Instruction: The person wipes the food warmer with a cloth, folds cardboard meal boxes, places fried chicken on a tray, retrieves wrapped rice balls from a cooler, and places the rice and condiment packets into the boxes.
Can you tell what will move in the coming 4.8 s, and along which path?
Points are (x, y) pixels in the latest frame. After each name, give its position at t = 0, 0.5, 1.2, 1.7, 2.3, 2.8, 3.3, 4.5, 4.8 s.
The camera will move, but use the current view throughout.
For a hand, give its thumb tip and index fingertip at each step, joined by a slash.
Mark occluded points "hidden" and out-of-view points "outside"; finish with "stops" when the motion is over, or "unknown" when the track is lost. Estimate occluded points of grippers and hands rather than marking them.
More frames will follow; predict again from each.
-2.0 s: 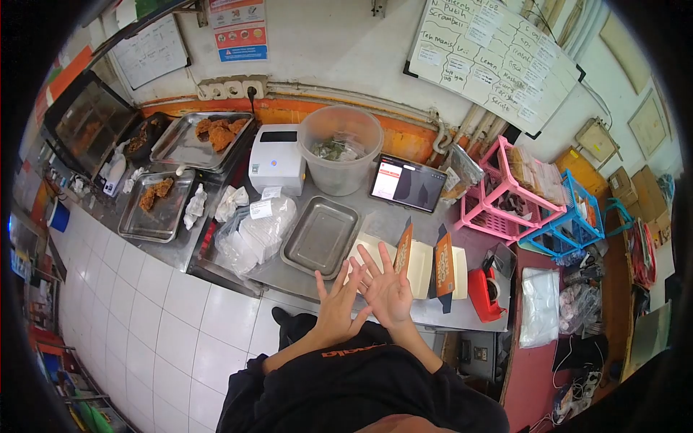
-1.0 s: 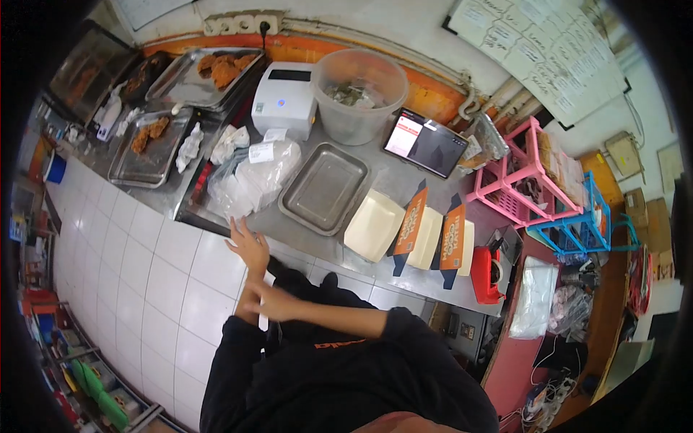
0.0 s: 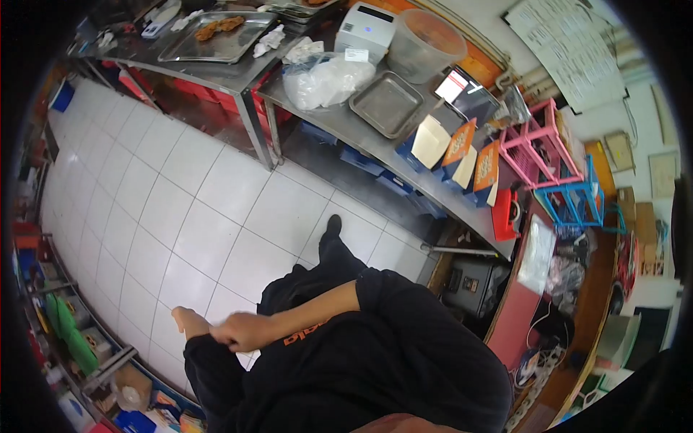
stack of blue and orange meal boxes: hidden hidden (445, 204) (445, 204) (459, 205) (466, 211) (449, 232) (232, 191) hidden
left hand: (177, 298)/(182, 305) (296, 302)/(294, 300) (287, 246)/(266, 238) (278, 231)/(264, 227) (270, 234)/(258, 230) (277, 228)/(267, 222) (373, 210)/(378, 199) (196, 260)/(180, 247) (46, 193)/(31, 180)
right hand: (231, 345)/(227, 341) (313, 277)/(313, 266) (360, 170)/(362, 169) (384, 192)/(385, 186) (463, 220)/(456, 217) (471, 216)/(466, 221) (447, 261)/(446, 255) (305, 201)/(307, 167) unknown

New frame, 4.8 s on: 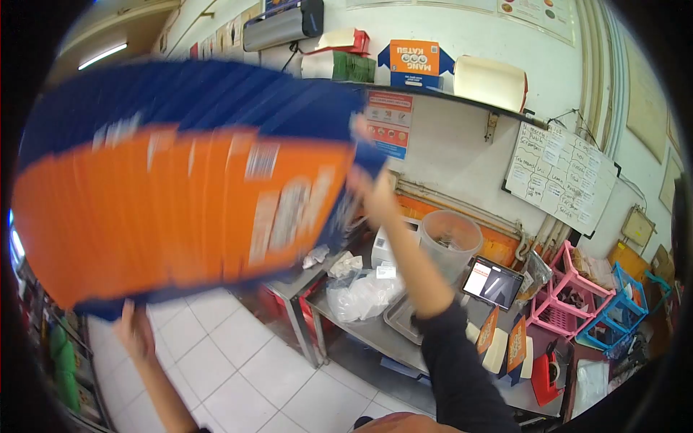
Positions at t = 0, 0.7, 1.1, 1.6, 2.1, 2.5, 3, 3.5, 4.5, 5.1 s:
stack of blue and orange meal boxes: (195, 189) (360, 69) (373, 71) (387, 55) (394, 59) (396, 66) (396, 66) (396, 66) hidden hidden
blue and orange meal box: (415, 63) (415, 63) (415, 63) (354, 75) (331, 68) (388, 173) (451, 262) (500, 282) (549, 369) (529, 352)
open blue and orange meal box: (521, 349) (521, 349) (521, 349) (521, 349) (521, 349) (521, 349) (521, 349) (521, 349) (514, 341) (517, 314)
left hand: (127, 304)/(115, 282) (304, 81)/(303, 77) (304, 81)/(303, 80) (316, 88)/(313, 70) (330, 97)/(339, 86) (314, 205)/(351, 178) (422, 264)/(448, 253) (464, 287)/(486, 278) (504, 345)/(503, 345) (510, 329)/(517, 327)
right hand: (339, 180)/(361, 143) (374, 97)/(383, 87) (354, 90)/(357, 93) (354, 71)/(366, 79) (342, 57)/(331, 50) (403, 181)/(410, 165) (445, 342)/(449, 317) (505, 363)/(508, 347) (541, 375)/(541, 379) (543, 359)/(541, 368)

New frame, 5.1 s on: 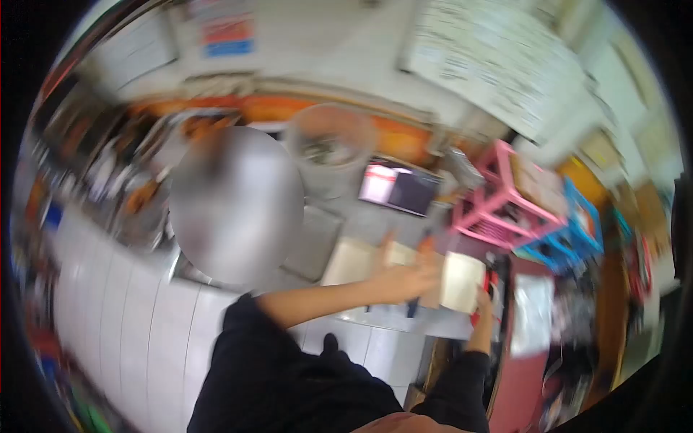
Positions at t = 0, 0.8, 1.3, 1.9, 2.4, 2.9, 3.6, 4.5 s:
blue and orange meal box: (455, 279) (385, 238) hidden hidden hidden hidden hidden hidden
open blue and orange meal box: (424, 265) (359, 237) hidden hidden hidden hidden hidden hidden
steel tray with two fried chicken pieces: (141, 211) (141, 211) (141, 211) (141, 211) (138, 210) (111, 210) (48, 224) (61, 156)
left hand: (414, 288)/(424, 284) (180, 193)/(183, 190) (205, 268)/(200, 259) (92, 304)/(92, 305) (92, 224)/(95, 222) (92, 222)/(93, 220) (40, 251)/(40, 248) (57, 163)/(57, 165)
right hand: (473, 286)/(472, 292) (293, 190)/(285, 216) (52, 314)/(44, 322) (115, 242)/(120, 254) (124, 233)/(129, 235) (103, 242)/(107, 242) (50, 239)/(55, 238) (56, 200)/(57, 200)

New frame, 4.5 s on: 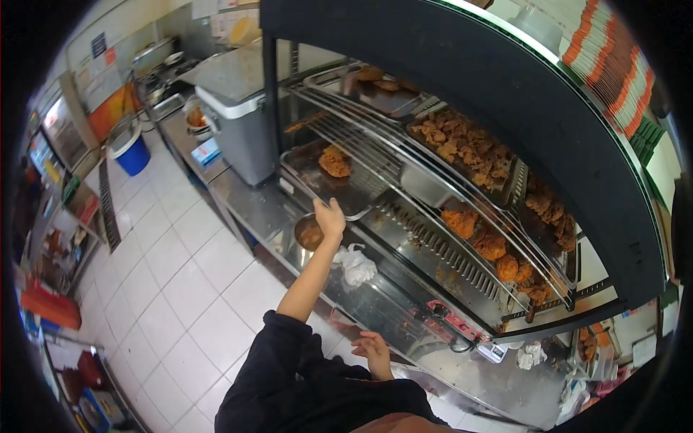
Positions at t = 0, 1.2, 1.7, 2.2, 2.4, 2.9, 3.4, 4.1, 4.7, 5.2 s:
steel tray with two fried chicken pieces: (334, 176) hidden hidden hidden (341, 163) stops
steel tray with several fried chicken pieces: (593, 342) (585, 346) (582, 361) (504, 422) (460, 428) (447, 362) (479, 306) hidden hidden hidden
empty steel tray: (580, 400) (580, 400) (580, 400) (580, 400) (580, 400) (580, 400) (580, 400) (580, 400) (579, 401) (590, 410)
left hand: (334, 201)/(328, 202) (497, 323)/(486, 314) (538, 365)/(535, 362) (474, 429)/(479, 414) outside (382, 390)/(395, 367) (471, 345)/(466, 341) (506, 344)/(500, 336) (498, 408)/(491, 404) (506, 426)/(498, 424)
right hand: (364, 341)/(361, 334) (582, 355)/(574, 356) (571, 383)/(570, 380) outside outside (454, 417)/(450, 419) (497, 345)/(485, 344) (563, 427)/(563, 425) (572, 413)/(570, 413) outside

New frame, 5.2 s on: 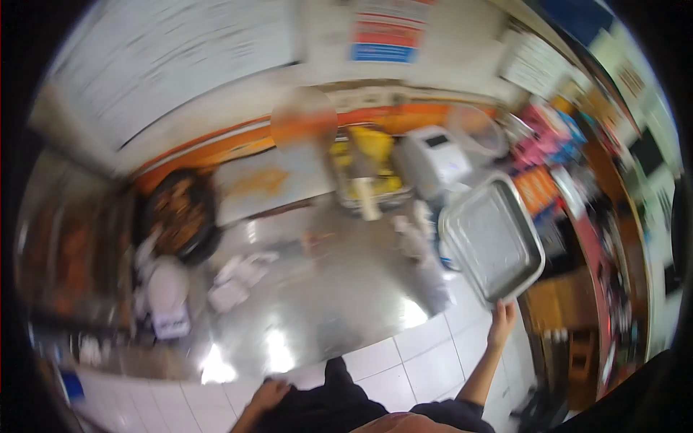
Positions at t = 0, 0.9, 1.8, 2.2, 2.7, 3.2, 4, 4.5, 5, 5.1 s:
empty steel tray: (491, 240) (103, 407) (68, 337) (67, 332) hidden hidden hidden hidden hidden hidden
left hand: (290, 388)/(286, 385) (127, 423)/(133, 421) (67, 337)/(78, 337) (69, 332)/(78, 336) (235, 424)/(242, 419) (392, 406)/(384, 404) (509, 296)/(504, 283) (487, 334)/(480, 340) (448, 432)/outside outside
right hand: (502, 301)/(499, 300) (130, 393)/(131, 390) (150, 399)/(150, 397) (157, 403)/(157, 400) (281, 422)/(287, 417) (376, 418)/(378, 414) (503, 306)/(498, 306) (507, 317)/(498, 316) (473, 348)/(466, 344) (452, 360)/(446, 353)

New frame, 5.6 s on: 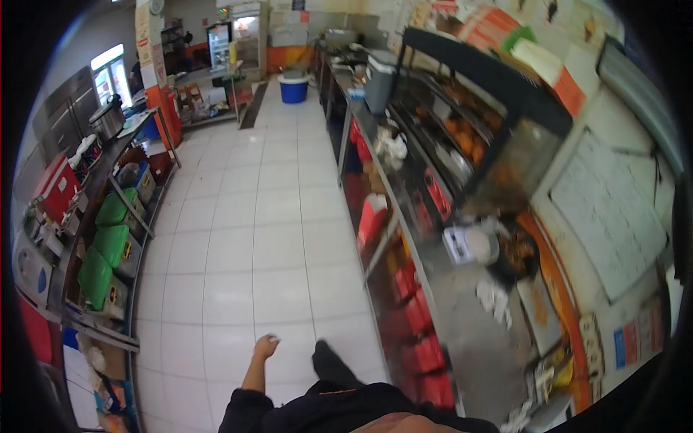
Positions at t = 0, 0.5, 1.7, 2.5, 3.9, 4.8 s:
clear plastic panel: hidden hidden (375, 52) (346, 48) hidden hidden

